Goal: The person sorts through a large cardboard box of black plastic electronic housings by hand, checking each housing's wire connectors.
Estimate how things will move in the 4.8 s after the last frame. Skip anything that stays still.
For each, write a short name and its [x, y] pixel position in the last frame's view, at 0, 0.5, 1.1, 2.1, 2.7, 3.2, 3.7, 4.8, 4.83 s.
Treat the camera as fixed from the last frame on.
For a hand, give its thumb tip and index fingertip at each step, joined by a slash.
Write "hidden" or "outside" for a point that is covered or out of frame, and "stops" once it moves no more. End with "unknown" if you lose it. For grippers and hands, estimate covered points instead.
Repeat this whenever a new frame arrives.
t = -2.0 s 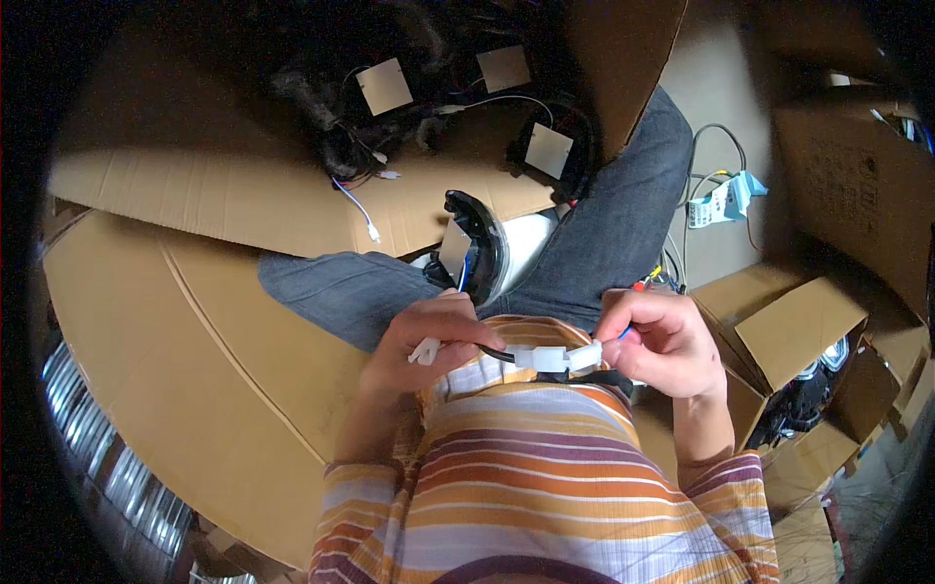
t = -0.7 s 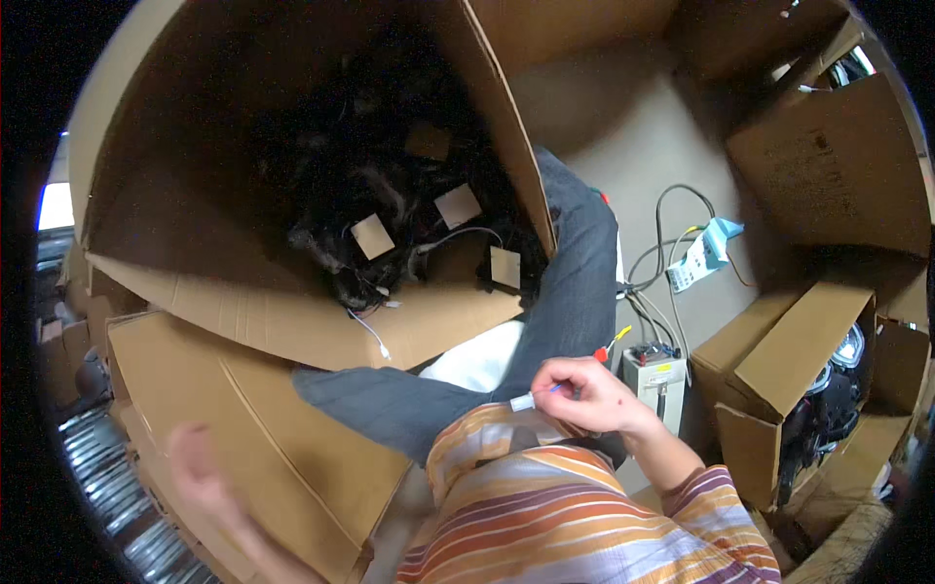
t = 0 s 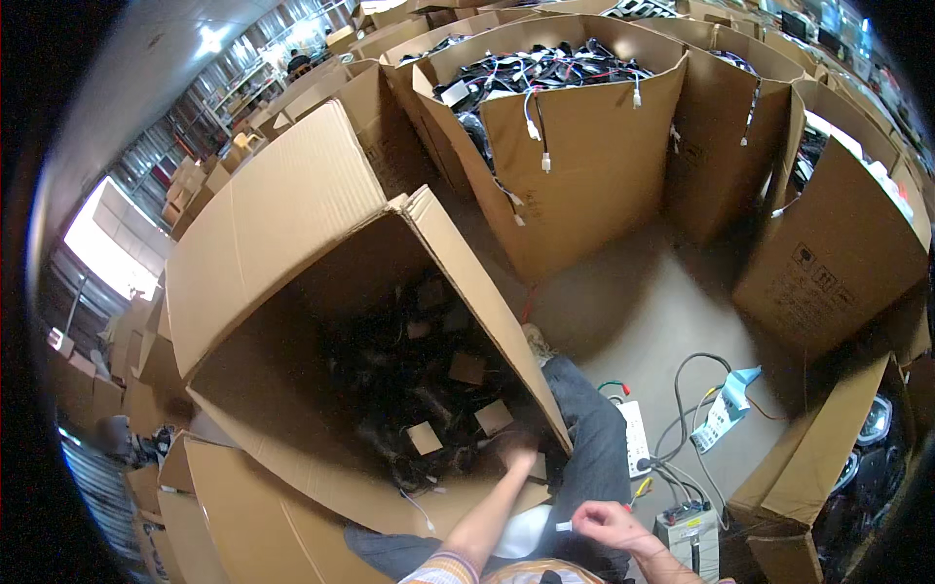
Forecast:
white test connector with wires: [564, 526] [536, 540] [501, 545] [510, 536] [525, 549] [543, 541] [536, 549] [543, 530] [542, 530]
black plastic lamp housing: [535, 464] [483, 498] [468, 500] [464, 501] [470, 511] [471, 526] [169, 559] hidden hidden
black plastic lamp housing: [494, 418] [494, 418] [494, 418] [494, 418] [494, 418] [494, 418] [494, 418] [491, 436] [487, 437]
left hand: [537, 438]/[516, 432] [483, 490]/[498, 481] [493, 537]/[487, 507] [486, 528]/[489, 510] [471, 549]/[478, 552] [447, 566]/[450, 559] unknown
right hand: [575, 525]/[574, 527] [549, 538]/[550, 539] [514, 543]/[515, 544] [521, 535]/[526, 537] [536, 545]/[538, 546] [552, 539]/[557, 542] [548, 547]/[551, 548] [553, 528]/[555, 534] [551, 529]/[553, 534]

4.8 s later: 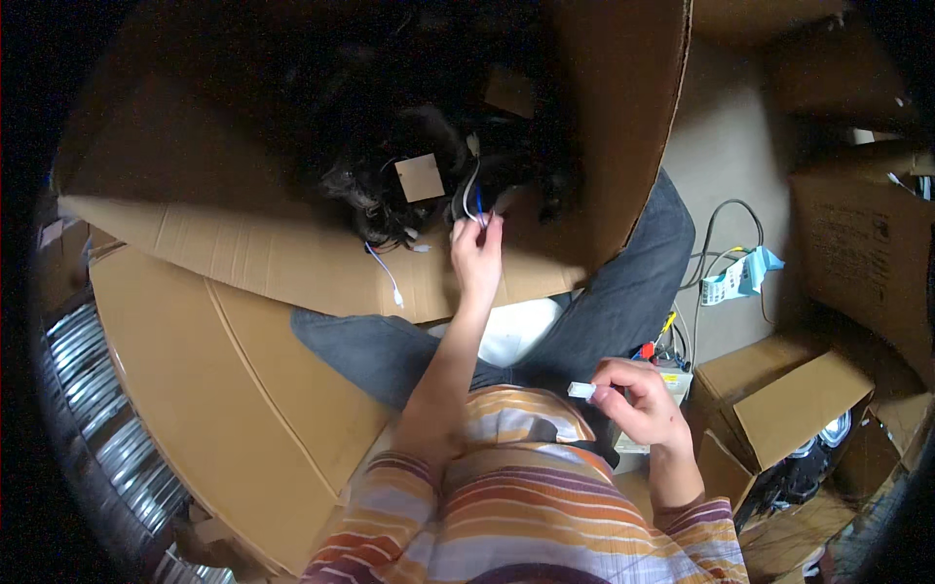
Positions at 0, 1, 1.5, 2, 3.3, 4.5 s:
white test connector with wires: [581, 390] [530, 422] [522, 451] [521, 454] [562, 436] [574, 422]
black plastic lamp housing: [507, 197] [457, 322] [484, 369] [477, 374] [475, 345] [141, 428]
left hand: [490, 216]/[487, 218] [502, 380]/[515, 341] [496, 480]/[467, 460] [497, 481]/[462, 458] [482, 408]/[495, 399] [106, 463]/[106, 457]
right hand: [597, 394]/[594, 399] [549, 430]/[553, 427] [545, 450]/[550, 446] [543, 456]/[550, 451] [579, 441]/[579, 446] [596, 427]/[592, 429]

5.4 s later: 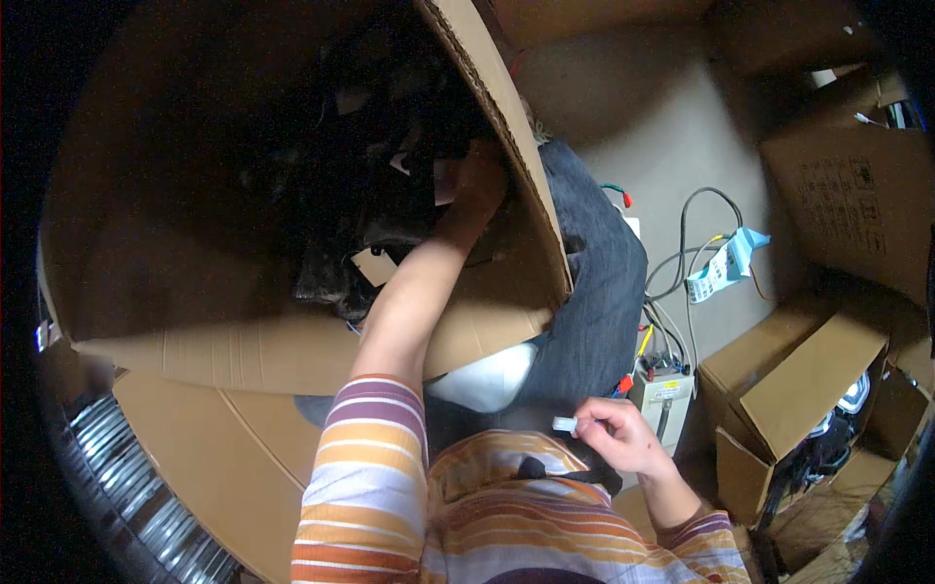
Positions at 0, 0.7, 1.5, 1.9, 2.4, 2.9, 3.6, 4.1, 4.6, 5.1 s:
white test connector with wires: hidden [519, 459] [534, 498] [508, 499] [534, 473] [544, 499] [525, 497] [522, 472] [588, 448] [551, 461]
black plastic lamp housing: [450, 181] [453, 355] [435, 412] [452, 422] [449, 414] [449, 406] [449, 405] [437, 420] [120, 508] hidden
left hand: [491, 168]/[492, 157] [444, 342]/[448, 345] [475, 466]/[496, 449] [478, 502]/[488, 500] [478, 485]/[489, 481] [462, 465]/[468, 462] [467, 473]/[478, 469] [458, 475]/[466, 466] unknown

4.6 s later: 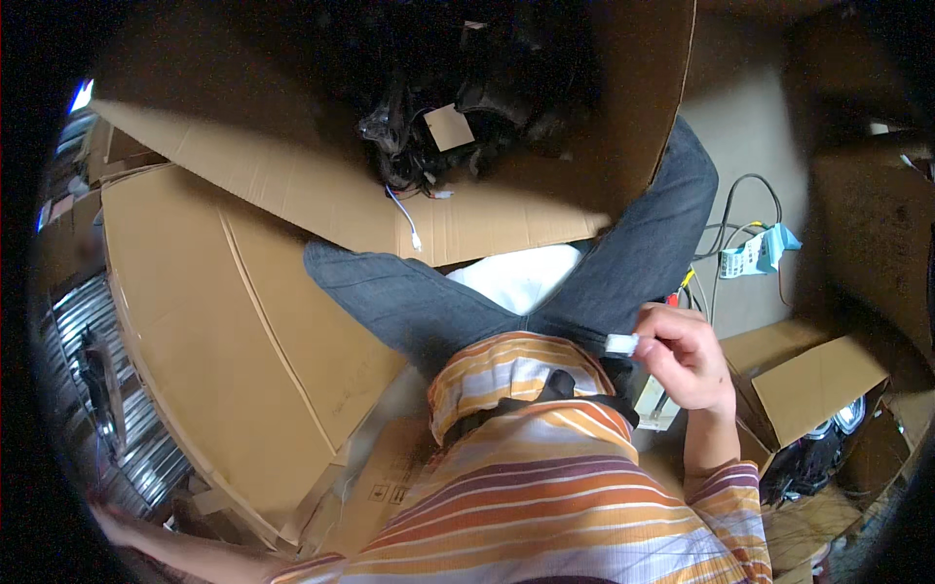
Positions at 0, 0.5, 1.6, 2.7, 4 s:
white test connector with wires: [621, 345] [574, 353] [564, 312] [517, 354] [519, 379]
black plastic lamp housing: hidden hidden [511, 95] [461, 243] [442, 245]
right hand: [642, 346]/[642, 353] [596, 358]/[598, 363] [583, 315]/[587, 320] [541, 353]/[544, 361] [544, 382]/[549, 382]

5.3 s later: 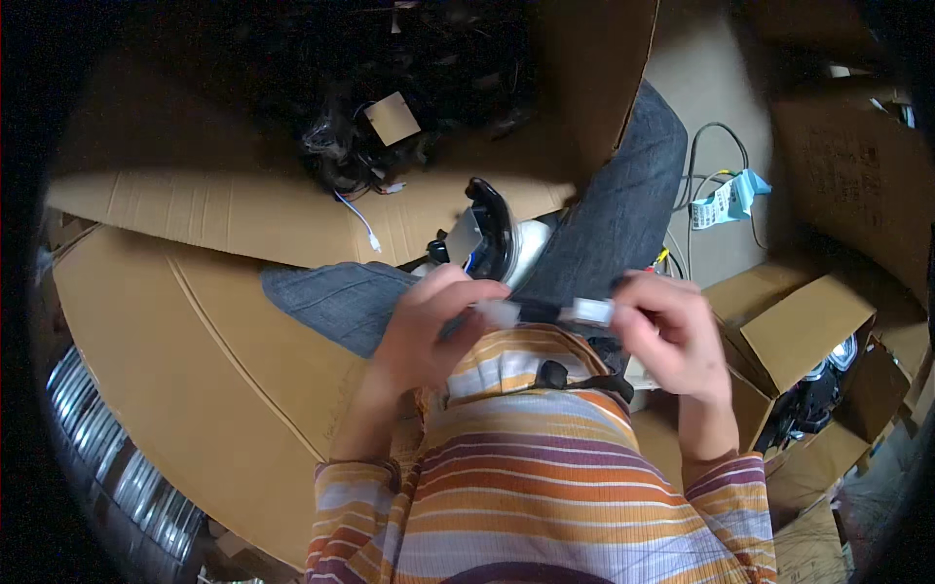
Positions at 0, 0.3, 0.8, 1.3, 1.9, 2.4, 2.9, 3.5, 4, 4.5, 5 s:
white test connector with wires: [592, 311] [606, 349] [569, 348] [484, 332] [509, 327] [615, 323] [571, 343] [573, 306] [565, 316] [530, 358] [526, 343]
black plastic lamp housing: [476, 237] [458, 241] [472, 238] [373, 227] [407, 252] [208, 404] hidden hidden hidden hidden hidden
black plastic lamp housing: hidden hidden hidden hidden hidden hidden hidden [393, 90] [395, 148] [437, 246] [409, 243]
left hand: [487, 319]/[504, 293] [476, 323]/[488, 297] [474, 329]/[488, 313] [433, 320]/[435, 307] [443, 327]/[450, 312] [148, 519]/[146, 526] [142, 412]/[133, 394] [401, 88]/[381, 98] [352, 125]/[364, 123] [407, 227]/[418, 188] [458, 313]/[474, 288]
right hand: [616, 323]/[618, 329] [627, 358]/[621, 353] [589, 346]/[588, 342] [502, 336]/[505, 333] [539, 325]/[548, 333] [647, 319]/[652, 327] [590, 339]/[592, 341] [589, 308]/[589, 310] [582, 312]/[583, 312] [552, 354]/[554, 351] [544, 343]/[547, 338]

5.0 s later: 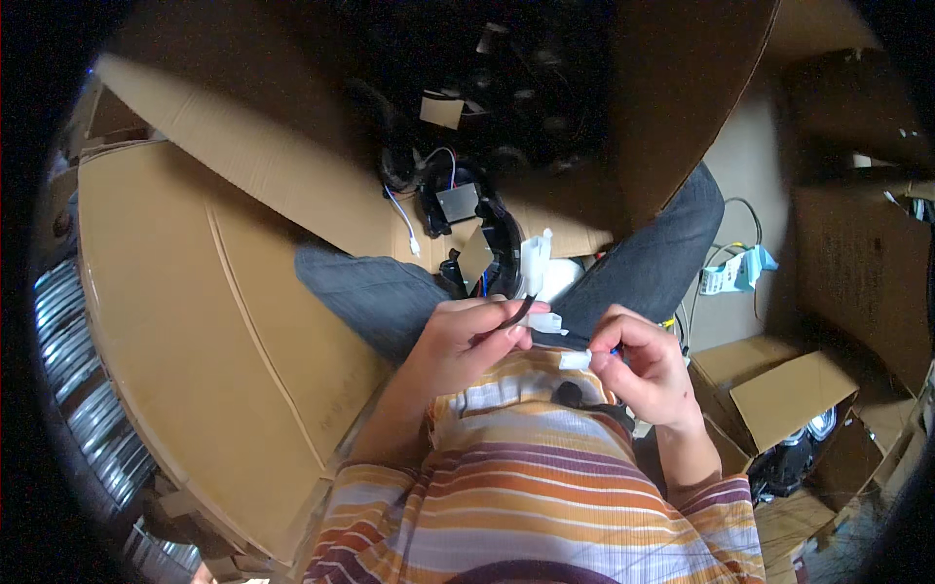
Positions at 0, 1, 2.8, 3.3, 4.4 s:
white test connector with wires: [576, 361] [595, 356] [609, 368] [593, 365] [559, 338]
black plastic lamp housing: [457, 200] [457, 200] [457, 200] [464, 202] [487, 270]
right hand: [592, 363]/[594, 360] [625, 353]/[624, 350] [626, 369]/[628, 365] [611, 369]/[612, 368] [568, 347]/[565, 347]

